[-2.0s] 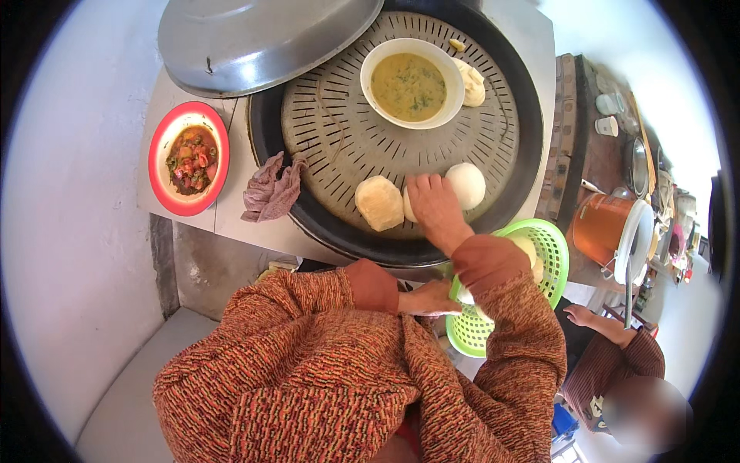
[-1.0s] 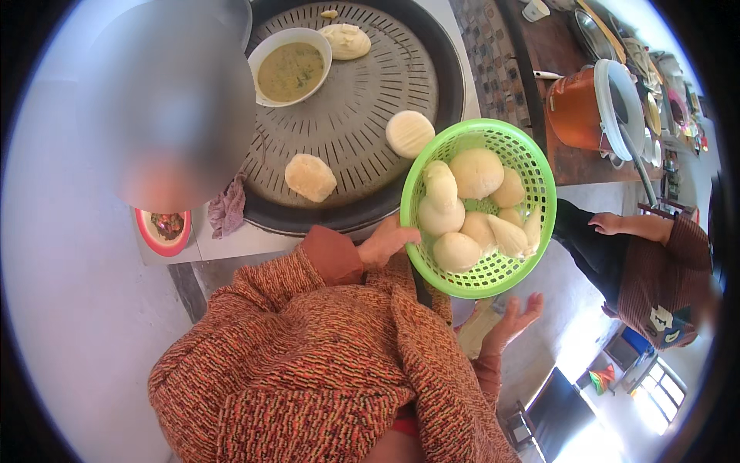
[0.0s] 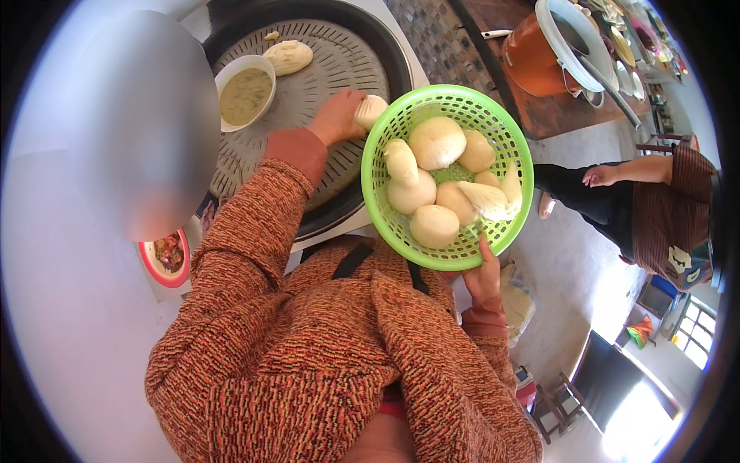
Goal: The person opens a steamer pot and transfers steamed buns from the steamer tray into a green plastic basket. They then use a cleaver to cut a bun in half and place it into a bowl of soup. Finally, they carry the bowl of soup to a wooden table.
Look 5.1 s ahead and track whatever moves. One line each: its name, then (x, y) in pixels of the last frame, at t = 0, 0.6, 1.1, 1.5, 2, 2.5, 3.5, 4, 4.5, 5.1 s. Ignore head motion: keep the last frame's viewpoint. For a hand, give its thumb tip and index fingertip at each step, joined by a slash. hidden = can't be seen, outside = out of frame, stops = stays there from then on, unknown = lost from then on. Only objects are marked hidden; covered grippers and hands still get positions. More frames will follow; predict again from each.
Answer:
green plastic basket: (447, 177) (447, 180) (443, 177) (443, 173) (450, 171) (456, 189) (462, 184) (464, 173) (461, 175) (585, 304)
large round steamed bun: (437, 142) (444, 139) (449, 136) (446, 140) (439, 144) (440, 147) (441, 135) (443, 138) (467, 149) hidden
round white ridged steamed bun: (371, 112) (472, 175) (459, 180) (455, 185) (441, 193) (439, 182) (446, 171) (446, 178) (476, 195) hidden
oblong steamed bun: (288, 57) (288, 57) (288, 57) (294, 57) (301, 57) (509, 130) (485, 154) (484, 161) (508, 172) hidden
left hand: (363, 126)/(366, 95) (450, 194)/(463, 155) (359, 215)/(350, 207) (302, 68)/(298, 31) (292, 75)/(301, 40) (478, 135)/(511, 105) (391, 163)/(386, 141) (390, 167)/(392, 143) (430, 179)/(426, 147) (361, 248)/(366, 235)
right hand: (484, 237)/(473, 226) (487, 236)/(475, 226) (491, 238)/(478, 228) (487, 242)/(476, 231) (481, 247)/(475, 234) (474, 246)/(469, 233) (471, 245)/(472, 225) (463, 257)/(468, 231) (490, 271)/(494, 249) (555, 302)/(548, 276)

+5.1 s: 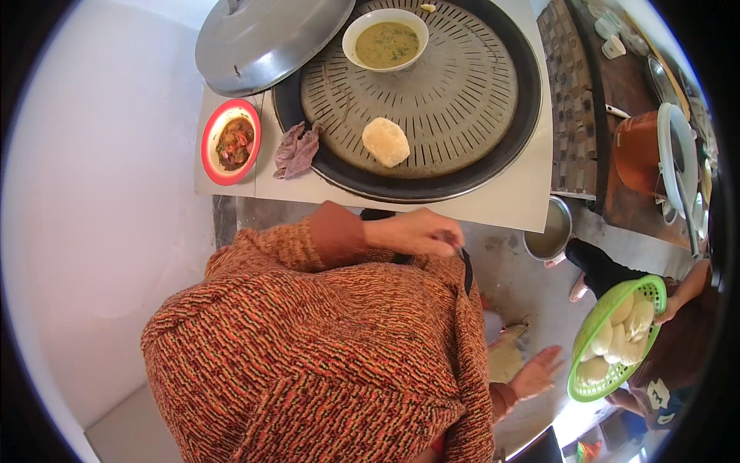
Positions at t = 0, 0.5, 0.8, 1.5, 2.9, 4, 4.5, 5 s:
flat browned steamed bun: (385, 141) (393, 142) (399, 144) (415, 149) (397, 149) stops
left hand: (452, 255)/(460, 245) (388, 163)/(378, 149) (381, 150)/(368, 135) (398, 142)/(385, 129) (352, 168)/(351, 166) (362, 183)/(354, 163) (525, 240)/(542, 222) (530, 247)/(548, 225)
right hand: (558, 383)/(564, 357) (536, 291)/(534, 278) (494, 243)/(497, 222) (450, 178)/(461, 157) (476, 176)/(474, 162) (523, 234)/(522, 218) (545, 255)/(545, 240) (553, 300)/(553, 289)

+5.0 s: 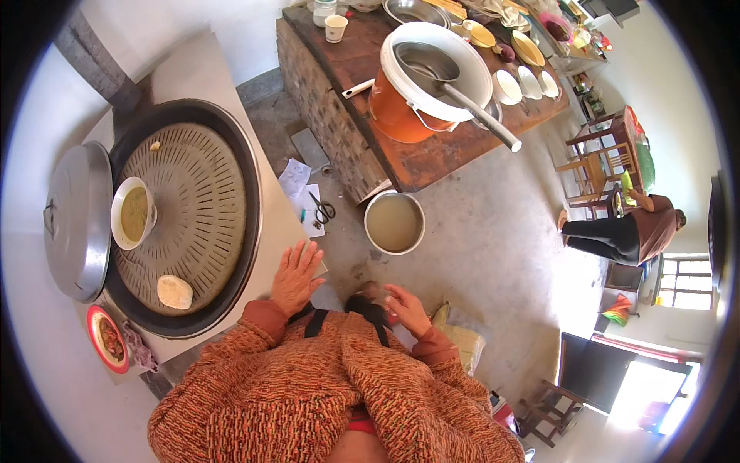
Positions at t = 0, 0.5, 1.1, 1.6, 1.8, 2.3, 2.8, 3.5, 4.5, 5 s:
cleaver with wooden handle: hidden hidden hidden (517, 58) (517, 58) (517, 58) (517, 58) (506, 51) (553, 59) (537, 134)
left hand: (321, 279)/(320, 252) (300, 278)/(290, 248) (417, 220)/(415, 216) (448, 184)/(441, 164) (453, 191)/(440, 175) (501, 159)/(492, 142) (504, 152)/(488, 130) (506, 159)/(486, 136) (505, 150)/(494, 124) (509, 218)/(498, 221)
right hand: (388, 298)/(386, 287) (466, 263)/(460, 254) (522, 250)/(516, 244) (546, 228)/(539, 227) (555, 204)/(550, 201) (550, 140)/(543, 139) (525, 85)/(524, 78) (513, 76)/(512, 66) (559, 89)/(553, 82) (551, 141)/(544, 135)

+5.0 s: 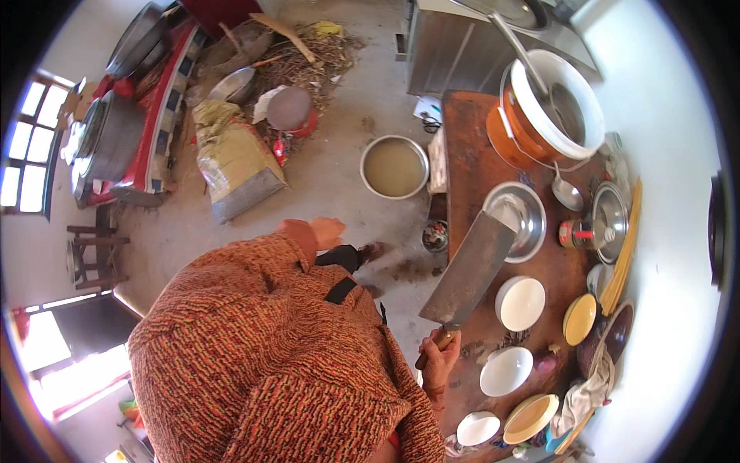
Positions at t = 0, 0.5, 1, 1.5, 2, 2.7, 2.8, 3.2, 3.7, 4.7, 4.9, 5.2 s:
cleaver with wooden handle: (465, 278) (380, 160) (383, 44) outside outside outside outside outside outside outside outside outside
left hand: (341, 244)/(345, 231) (244, 253)/(241, 249) (285, 121)/(288, 116) (238, 144)/(235, 145) (271, 98)/(270, 100) outside outside outside outside outside outside outside
right hand: (428, 340)/(442, 331) (371, 238)/(383, 228) (364, 95)/(378, 92) (406, 22)/(413, 21) outside (443, 1)/(448, 1) (444, 0)/(451, 2) outside outside/(447, 1) outside outside outside

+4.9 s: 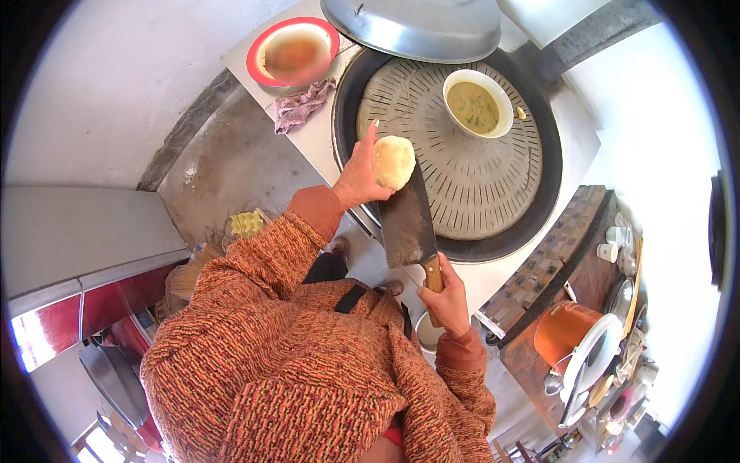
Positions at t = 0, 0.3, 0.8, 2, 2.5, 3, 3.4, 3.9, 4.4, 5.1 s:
flat browned steamed bun: (393, 162) (417, 146) stops
cleaver with wooden handle: (409, 229) (438, 225) (476, 259) (494, 262) (500, 267) (508, 261) (564, 217) (542, 133) (529, 128) (584, 172)
mauve dishcloth: (303, 106) (303, 106) (303, 106) (303, 106) (298, 106) (343, 85) (411, 79) (427, 117) (427, 130) (455, 169)
white bowl of soup: (478, 104) (478, 104) (478, 104) (478, 104) (478, 104) (478, 104) (478, 104) (473, 109) (470, 110) (512, 137)
left hand: (391, 188)/(374, 123) (413, 171)/(398, 114) (454, 221)/(466, 195) (328, 125)/(320, 97) (289, 114)/(287, 111) (306, 67)/(335, 58) (405, 52)/(414, 55) (447, 75)/(440, 81) (448, 77)/(454, 91) (473, 75)/(494, 97)
right hand: (422, 289)/(433, 254) (436, 289)/(454, 259) (450, 326)/(474, 298) (467, 325)/(482, 303) (470, 330)/(482, 312) (483, 326)/(486, 306) (514, 238)/(519, 233) (512, 140)/(507, 140) (499, 131)/(487, 135) (553, 174)/(531, 175)

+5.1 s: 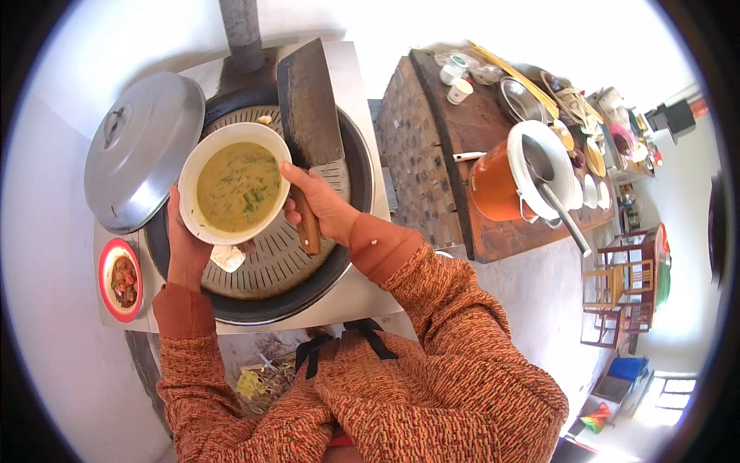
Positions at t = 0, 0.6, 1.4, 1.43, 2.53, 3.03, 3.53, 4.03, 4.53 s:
cleaver with wooden handle: (309, 116) (422, 214) (508, 312) (510, 316) (569, 293) (560, 251) (552, 239) (551, 218) (550, 209)
mauve dishcloth: (245, 247) (288, 306) hidden hidden hidden hidden hidden (526, 248) (526, 244)
white bowl of soup: (236, 184) (335, 261) (452, 331) (456, 332) (547, 302) (540, 261) (536, 247) (535, 226) (535, 216)
left hand: (174, 190)/(205, 173) (262, 236)/(306, 232) (419, 301)/(430, 298) (425, 302)/(434, 299) (535, 283)/(527, 279) (528, 246)/(522, 242) (529, 230)/(522, 225) (527, 213)/(521, 208) (524, 205)/(513, 202)
right hand: (283, 163)/(280, 181) (411, 262)/(371, 262) (483, 350)/(452, 342) (486, 352)/(455, 344) (563, 322)/(546, 308) (557, 278)/(537, 269) (549, 263)/(530, 258) (550, 238)/(532, 236) (550, 224)/(535, 226)

